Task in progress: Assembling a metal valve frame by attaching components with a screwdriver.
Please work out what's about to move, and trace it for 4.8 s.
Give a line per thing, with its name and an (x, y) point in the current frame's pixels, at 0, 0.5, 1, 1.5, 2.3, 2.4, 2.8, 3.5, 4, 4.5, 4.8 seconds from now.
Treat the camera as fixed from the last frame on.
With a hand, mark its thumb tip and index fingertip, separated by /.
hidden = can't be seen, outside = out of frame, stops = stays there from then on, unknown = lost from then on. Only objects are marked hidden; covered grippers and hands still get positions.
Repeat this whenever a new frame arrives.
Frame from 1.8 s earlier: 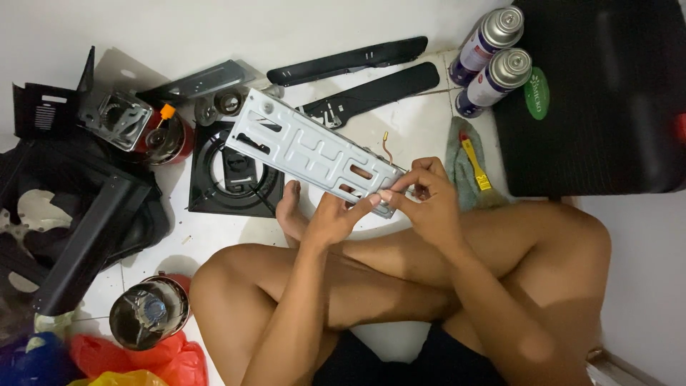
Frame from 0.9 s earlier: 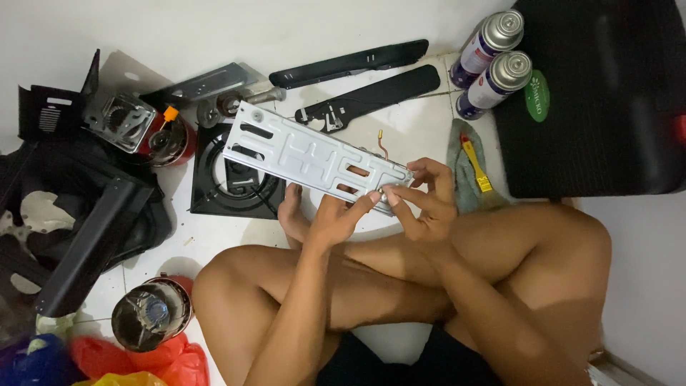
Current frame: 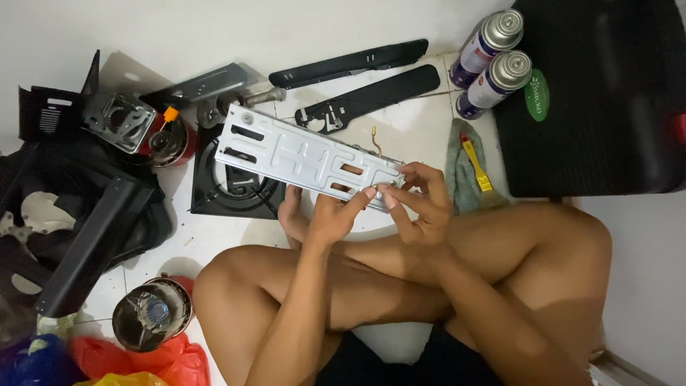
silver slotted metal valve frame: (309, 159) (286, 155) (287, 149) (293, 152) (292, 149) (292, 149) (296, 148) (301, 143) (303, 142) (304, 140) (297, 142)
red-handled screwdriver: hidden (413, 194) (463, 163) (437, 186) (427, 183) (429, 184) (426, 186) (433, 183) (429, 180) (432, 178) (433, 185)
left hand: (368, 190)/(364, 183) (350, 178)/(341, 164) (345, 177)/(339, 176) (352, 175)/(347, 181) (350, 179)/(339, 162) (357, 182)/(343, 159) (358, 183)/(347, 160) (357, 181)/(345, 161) (357, 179)/(350, 162) (356, 178)/(348, 160) (357, 175)/(344, 156)
right hand: (385, 195)/(378, 187) (423, 195)/(430, 203) (479, 152)/(484, 147) (461, 189)/(470, 181) (438, 190)/(452, 181) (438, 191)/(452, 182) (434, 192)/(450, 181) (439, 189)/(447, 180) (436, 177)/(446, 178) (446, 190)/(452, 173) (453, 183)/(456, 205)

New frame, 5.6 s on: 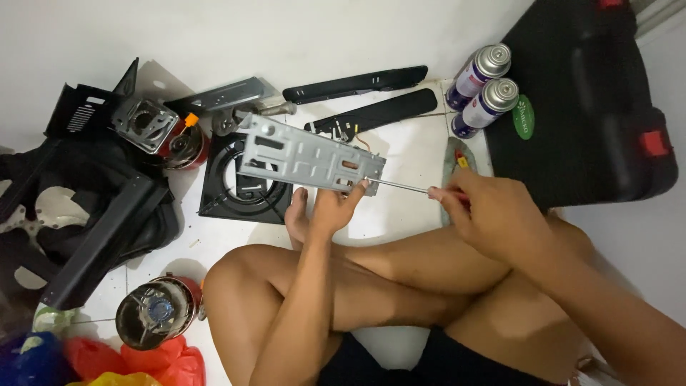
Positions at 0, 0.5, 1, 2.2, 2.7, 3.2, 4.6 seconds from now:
silver slotted metal valve frame: (310, 155) (300, 154) (300, 158) (312, 153) (324, 154) (307, 153) (304, 158)
red-handled screwdriver: (431, 192) (421, 193) (428, 195) (430, 208) (434, 204) (427, 193) (427, 193)
left hand: (360, 195)/(353, 175) (357, 189)/(346, 170) (351, 185)/(342, 165) (358, 193)/(358, 175) (357, 197)/(360, 195) (355, 191)/(357, 187) (356, 186)/(356, 187)
right hand: (442, 191)/(449, 197) (431, 208)/(424, 192) (441, 195)/(443, 190) (437, 216)/(441, 215) (450, 199)/(452, 221) (447, 203)/(427, 191) (438, 199)/(456, 205)

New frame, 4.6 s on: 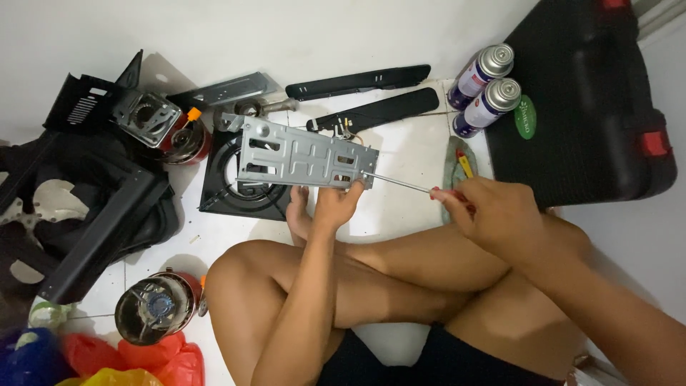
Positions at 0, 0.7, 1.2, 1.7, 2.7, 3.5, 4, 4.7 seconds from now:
silver slotted metal valve frame: (305, 155) (311, 156) (310, 156) (310, 155) (305, 164) (299, 165) (293, 167) (291, 167)
red-handled screwdriver: (430, 191) (433, 190) (433, 192) (430, 200) (431, 202) (428, 207) (422, 214) (420, 219)
left hand: (357, 184)/(357, 186) (360, 185)/(355, 199) (359, 183)/(355, 197) (357, 186)/(353, 201) (361, 179)/(354, 202) (358, 183)/(350, 196) (352, 182)/(346, 186) (356, 187)/(343, 177)
right hand: (441, 196)/(458, 204) (452, 195)/(458, 198) (442, 201)/(447, 191) (442, 204)/(445, 213) (439, 203)/(442, 208) (441, 204)/(435, 218) (433, 237)/(433, 224) (421, 238)/(428, 219)

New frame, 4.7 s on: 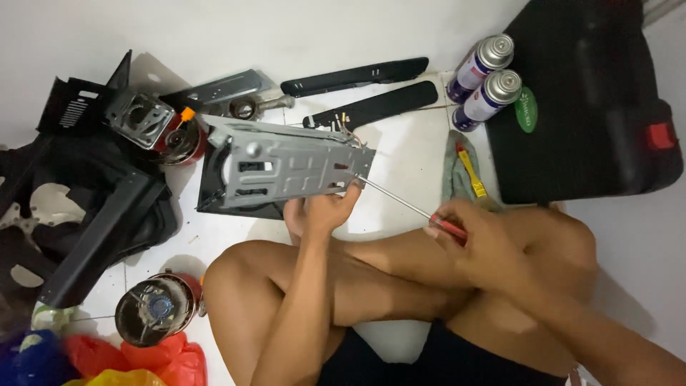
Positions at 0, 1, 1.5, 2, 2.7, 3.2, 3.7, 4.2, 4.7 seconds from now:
silver slotted metal valve frame: (293, 162) (293, 169) (290, 165) (292, 171) (290, 166) (304, 154) (322, 146) (311, 148) (293, 170)
red-handled screwdriver: (424, 216) (425, 220) (420, 225) (418, 218) (423, 219) (463, 185) (467, 184) (456, 186) (445, 184)
left hand: (359, 182)/(346, 172) (358, 184)/(347, 177) (352, 185)/(340, 169) (355, 180)/(338, 172) (356, 182)/(342, 182) (372, 193)/(351, 163) (386, 204)/(378, 179) (374, 207)/(355, 165) (374, 202)/(339, 134)
right hand: (426, 235)/(433, 216) (427, 229)/(434, 225) (419, 236)/(428, 226) (425, 239)/(434, 220) (430, 230)/(428, 223) (436, 205)/(443, 205) (409, 199)/(432, 210) (398, 202)/(422, 213) (408, 198)/(425, 210)

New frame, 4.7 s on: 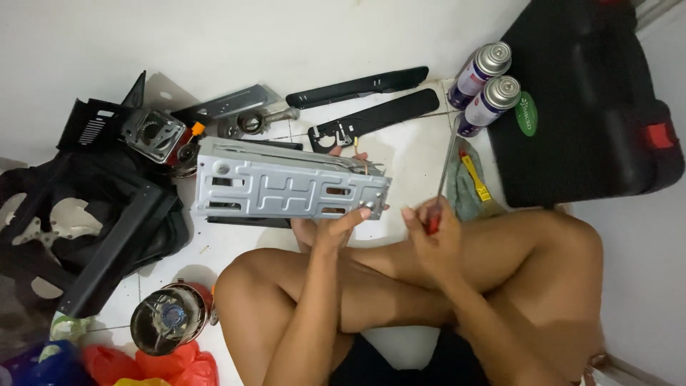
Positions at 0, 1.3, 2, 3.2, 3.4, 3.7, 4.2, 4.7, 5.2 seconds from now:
red-handled screwdriver: (441, 191) (417, 249) (418, 246) (410, 240) (410, 243) (414, 238) (407, 244) stops
left hand: (370, 211)/(335, 146) (361, 206)/(317, 143) (356, 208)/(319, 145) (361, 202)/(318, 146) (364, 202)/(337, 151) (359, 209)/(318, 147) (354, 206)/(314, 144) (355, 208)/(327, 157) (348, 206)/(348, 195)
right hand: (405, 205)/(422, 217) (425, 270)/(428, 254) (427, 268)/(427, 248) (424, 248)/(434, 272) (426, 238)/(438, 268) (428, 257)/(428, 244) (416, 262)/(415, 250) stops

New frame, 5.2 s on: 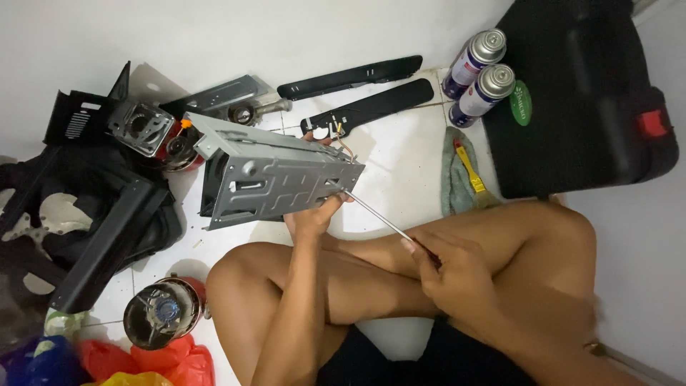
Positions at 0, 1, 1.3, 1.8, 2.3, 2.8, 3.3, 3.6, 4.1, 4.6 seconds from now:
silver slotted metal valve frame: (279, 174) (281, 171) (260, 189) (257, 188) (262, 189) (270, 188) (270, 181) (275, 176) (276, 179) (270, 166)
red-handled screwdriver: (400, 232) (398, 226) (420, 227) (418, 228) (416, 228) (417, 227) (409, 229) (411, 227) (409, 225) (421, 221)
left hand: (343, 198)/(342, 187) (344, 197)/(332, 177) (336, 197)/(295, 134) (334, 200)/(297, 134) (335, 202)/(299, 136) (343, 205)/(305, 135) (337, 205)/(303, 132) (353, 197)/(313, 132) (349, 201)/(313, 135) (351, 196)/(314, 128)
right hand: (413, 250)/(407, 238) (414, 238)/(407, 230) (431, 244)/(426, 232) (425, 241)/(421, 225) (422, 243)/(420, 229) (426, 243)/(425, 231) (415, 247)/(412, 237) (424, 233)/(422, 263) (420, 232)/(429, 256) (428, 242)/(428, 224)

